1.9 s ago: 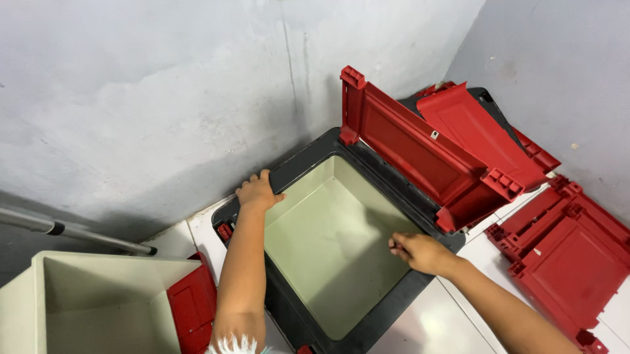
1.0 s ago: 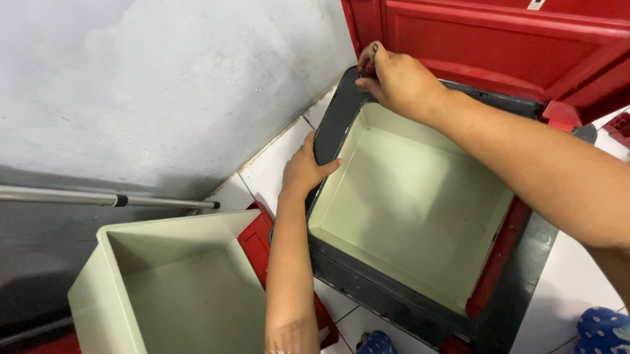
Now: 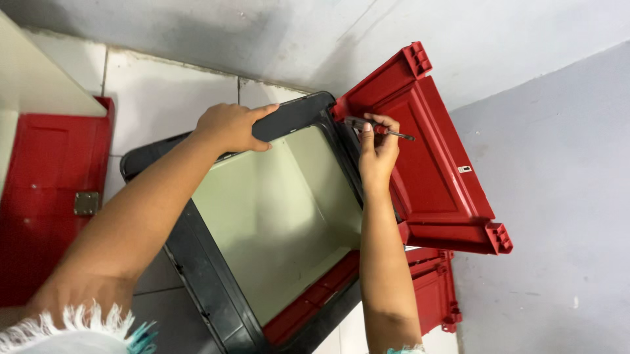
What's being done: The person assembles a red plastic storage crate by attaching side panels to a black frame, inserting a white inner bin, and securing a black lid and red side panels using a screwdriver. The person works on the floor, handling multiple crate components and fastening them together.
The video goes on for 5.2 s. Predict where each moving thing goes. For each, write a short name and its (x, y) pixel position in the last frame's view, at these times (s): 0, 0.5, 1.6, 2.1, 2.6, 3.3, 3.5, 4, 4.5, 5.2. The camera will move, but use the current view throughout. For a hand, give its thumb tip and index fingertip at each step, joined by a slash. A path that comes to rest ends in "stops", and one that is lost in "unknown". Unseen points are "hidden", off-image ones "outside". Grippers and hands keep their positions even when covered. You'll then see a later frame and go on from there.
black-framed red crate with white inner bin: (281, 221) (282, 229) (294, 224) (292, 218) (289, 219) (285, 216) (290, 214) (289, 207) (285, 208) (282, 214)
flathead screwdriver: (379, 129) (389, 135) (364, 99) (364, 92) (367, 97) (364, 167) (400, 223) (446, 259) (455, 256) (466, 255)
left hand: (265, 152)/(275, 107) (268, 147)/(281, 104) (270, 150)/(280, 104) (270, 147)/(279, 101) (270, 150)/(278, 104) (273, 145)/(285, 99) (274, 137)/(286, 92) (281, 136)/(287, 89) (282, 127)/(305, 95) (277, 127)/(304, 95)
right hand: (364, 125)/(371, 118) (379, 130)/(386, 125) (357, 96)/(363, 88) (359, 90)/(367, 84) (362, 97)/(372, 91) (354, 166)/(356, 159) (391, 224)/(392, 215) (445, 254)/(446, 254) (450, 249)/(454, 249) (460, 245)/(464, 247)

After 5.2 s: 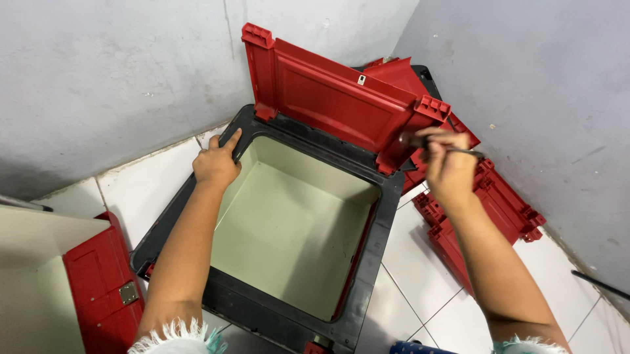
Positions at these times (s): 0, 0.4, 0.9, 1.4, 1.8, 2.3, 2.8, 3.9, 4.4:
flathead screwdriver: (440, 147) (428, 156) (407, 160) (403, 160) (400, 168) (408, 165) (397, 169) (392, 199) (390, 208)
left hand: (238, 165)/(239, 128) (238, 164)/(239, 127) (238, 163)/(238, 127) (235, 165)/(237, 128) (236, 164)/(238, 127) (236, 166)/(237, 128) (234, 164)/(234, 127) (232, 180)/(217, 126) (216, 201)/(204, 140)
right hand: (429, 143)/(434, 141) (421, 152)/(425, 150) (400, 157)/(404, 154) (395, 161)/(398, 160) (393, 163)/(397, 161) (401, 160)/(404, 158) (394, 174)/(392, 163) (388, 206)/(384, 186) (381, 231)/(374, 196)

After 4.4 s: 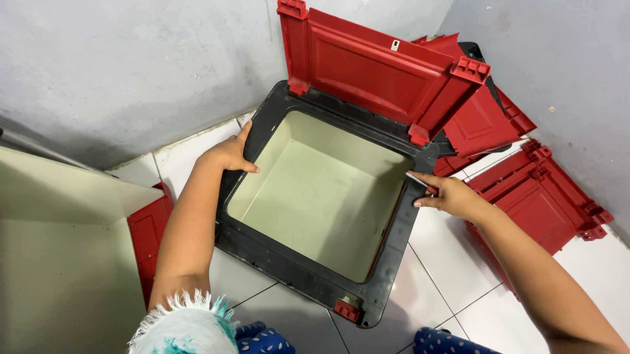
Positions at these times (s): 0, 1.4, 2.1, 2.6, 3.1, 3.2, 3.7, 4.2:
black-framed red crate with white inner bin: (320, 194) (305, 176) stops
flathead screwdriver: (425, 186) outside (622, 254) outside (616, 209) (603, 205) (582, 175) outside
red plastic side panel: (539, 216) (582, 225) (564, 202) (620, 174) (527, 169) (519, 168) (427, 136) (418, 118)
left hand: (256, 175)/(248, 121) (514, 237)/(530, 205) (502, 233)/(530, 231) (540, 197)/(567, 186) (487, 157)/(493, 133) (472, 155)/(477, 129) (355, 107)/(357, 81) (388, 117)/(405, 82)
right hand: (415, 209)/(409, 173) (616, 238)/(610, 232) (609, 246)/(604, 243) outside (628, 185)/(600, 180) (607, 184)/(587, 182) (558, 176)/(551, 159) (591, 150)/(589, 141)

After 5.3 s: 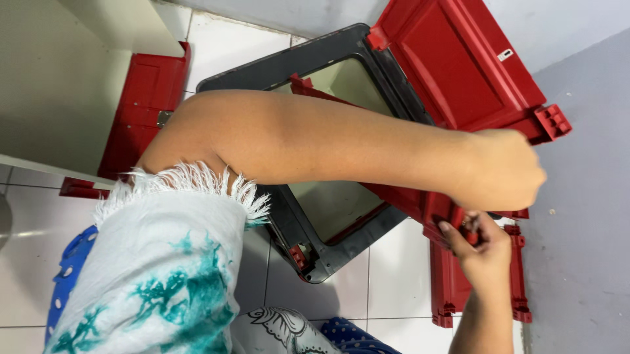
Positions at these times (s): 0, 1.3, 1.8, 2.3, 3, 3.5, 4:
black-framed red crate with white inner bin: (330, 192) (301, 157) (297, 157) (291, 158) (295, 146) (314, 122) (329, 122)
flathead screwdriver: (472, 232) (423, 229) (429, 214) (428, 202) (430, 173) (500, 135) (487, 167)
red plastic side panel: (408, 197) (384, 147) (383, 137) (375, 131) (372, 104) (399, 54) (425, 72)
left hand: (464, 192)/(473, 176) (249, 99)/(264, 62) (244, 100)/(258, 64) (240, 105)/(249, 68) (235, 110)/(236, 72) (252, 95)/(245, 56) (275, 90)/(254, 38)
right hand: (444, 227)/(456, 212) (414, 219)/(415, 219) (420, 205)/(420, 206) (419, 194)/(418, 195) (423, 161)/(421, 162) (473, 137)/(476, 125) (470, 161)/(475, 154)

